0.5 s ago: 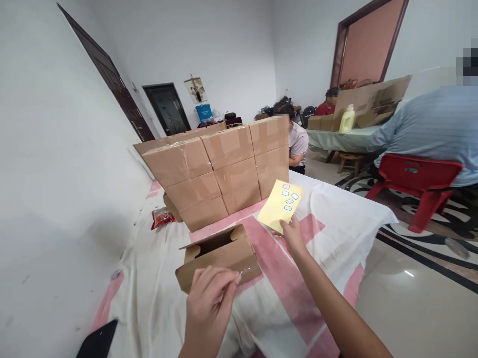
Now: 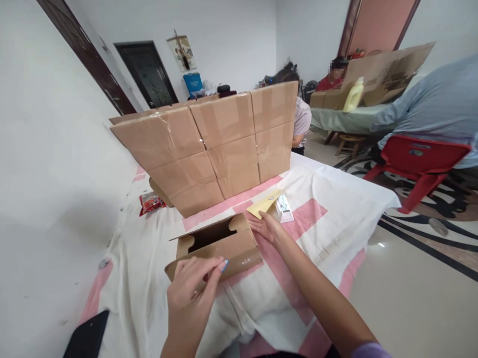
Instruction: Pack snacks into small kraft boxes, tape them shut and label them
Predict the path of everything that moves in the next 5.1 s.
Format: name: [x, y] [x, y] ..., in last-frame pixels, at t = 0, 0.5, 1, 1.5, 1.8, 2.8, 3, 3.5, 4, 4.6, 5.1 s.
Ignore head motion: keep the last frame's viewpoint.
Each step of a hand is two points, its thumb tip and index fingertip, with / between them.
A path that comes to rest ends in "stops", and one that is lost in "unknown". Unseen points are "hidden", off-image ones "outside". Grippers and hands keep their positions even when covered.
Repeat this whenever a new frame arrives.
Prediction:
yellow label sheet: [265, 203] [260, 191] stops
blue-bordered white label: [225, 266] [231, 273] [233, 267] [245, 270] [245, 276] [228, 233] [229, 232] [230, 231] [225, 232] [221, 231] [221, 231]
left hand: [222, 265]/[225, 265] [227, 274]/[230, 271] [230, 271]/[233, 262] [241, 270]/[245, 264] [237, 277]/[240, 271] [205, 240]/[209, 240] [210, 248]/[214, 247] [203, 241]/[204, 240] [206, 239]/[208, 240] [206, 243]/[210, 243] [199, 241]/[205, 239]
right hand: [257, 212]/[255, 212] [249, 191]/[248, 193] [247, 258]/[244, 249] [253, 281]/[250, 281] [250, 280]/[249, 287] [233, 234]/[229, 238] [233, 232]/[229, 237] [235, 232]/[231, 236] [235, 236]/[232, 241] [230, 233]/[227, 238] [232, 233]/[228, 238]

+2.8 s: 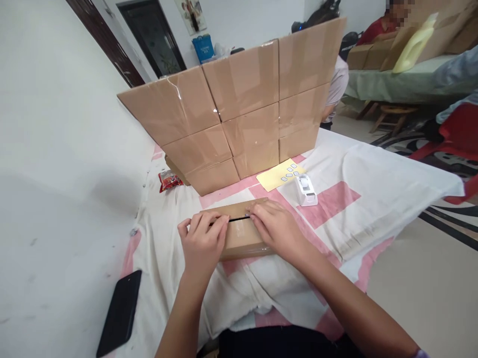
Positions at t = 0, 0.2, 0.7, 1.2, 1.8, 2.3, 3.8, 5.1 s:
blue-bordered white label: [248, 214] [248, 213] [250, 213] [244, 212] [239, 211] [239, 211] [240, 212] [287, 195]
left hand: [223, 220]/[227, 220] [229, 228]/[233, 227] [221, 220]/[222, 219] [223, 218]/[226, 220] [224, 223]/[228, 223] [217, 220]/[223, 218] [243, 244]/[242, 225] [241, 242]/[239, 220]
right hand: [253, 215]/[248, 220] [253, 214]/[249, 218] [255, 214]/[250, 217] [255, 218]/[252, 222] [249, 214]/[246, 219] [252, 214]/[247, 219] [253, 216]/[248, 219] [286, 197]/[287, 201]

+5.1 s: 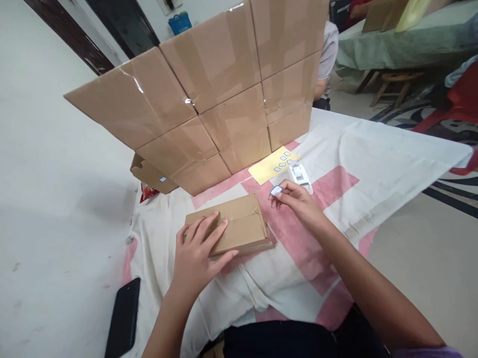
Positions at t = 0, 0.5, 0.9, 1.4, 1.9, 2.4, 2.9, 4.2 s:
small kraft box: [230, 227] [236, 229] [236, 231] [236, 232] [237, 231] [233, 231] [231, 233] [231, 242]
blue-bordered white label: [276, 191] [270, 222] [272, 224] [273, 224] [273, 224] [268, 223] [267, 226] hidden
right hand: [274, 193]/[277, 197] [275, 225]/[273, 230] [274, 224]/[272, 228] [268, 222]/[272, 226] [266, 224]/[273, 224] [274, 256]/[263, 223] [277, 254]/[262, 225] [276, 245]/[276, 210]

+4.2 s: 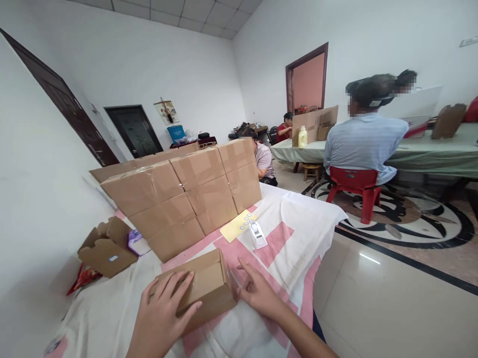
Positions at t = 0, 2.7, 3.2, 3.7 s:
small kraft box: [200, 287] [285, 193] [273, 187] [261, 181]
right hand: [238, 291]/[237, 258] [290, 205]/[303, 191] unknown

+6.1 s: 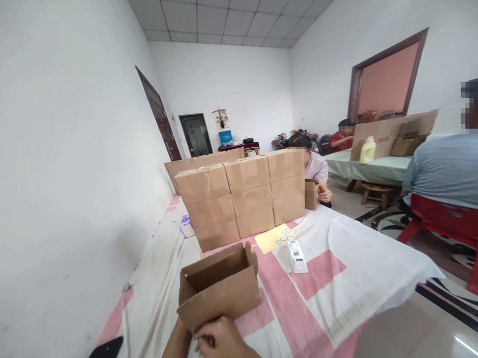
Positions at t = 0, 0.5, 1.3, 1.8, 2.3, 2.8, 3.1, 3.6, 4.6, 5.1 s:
red snack packet: hidden [169, 283] [195, 258] [233, 259] stops
right hand: [201, 347]/[188, 347] [201, 350]/[190, 344] [200, 352]/[189, 347] [209, 342]/[202, 342] [249, 267]/[248, 250] [246, 270]/[248, 242] [245, 271]/[238, 249] [309, 247]/[304, 245] [310, 277]/[309, 283] [306, 280]/[303, 287]

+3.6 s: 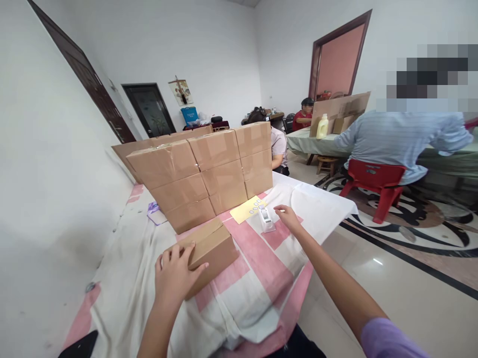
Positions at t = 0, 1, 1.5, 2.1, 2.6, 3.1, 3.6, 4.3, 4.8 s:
small kraft box: [207, 257] [198, 257] [199, 256] [185, 267] stops
left hand: [202, 262]/[191, 246] [201, 266]/[190, 243] [200, 262]/[190, 245] [259, 248]/[260, 252] [270, 228]/[271, 234] [271, 228]/[271, 236] [264, 221]/[263, 224] [266, 215]/[265, 212] [265, 213]/[266, 212]
right hand: [277, 210]/[273, 209] [278, 231]/[277, 236] [274, 235]/[272, 241] [275, 235]/[272, 240] [275, 235]/[273, 236] [271, 222]/[271, 230] [269, 222]/[272, 230] [271, 215]/[272, 218] [265, 218]/[263, 209]

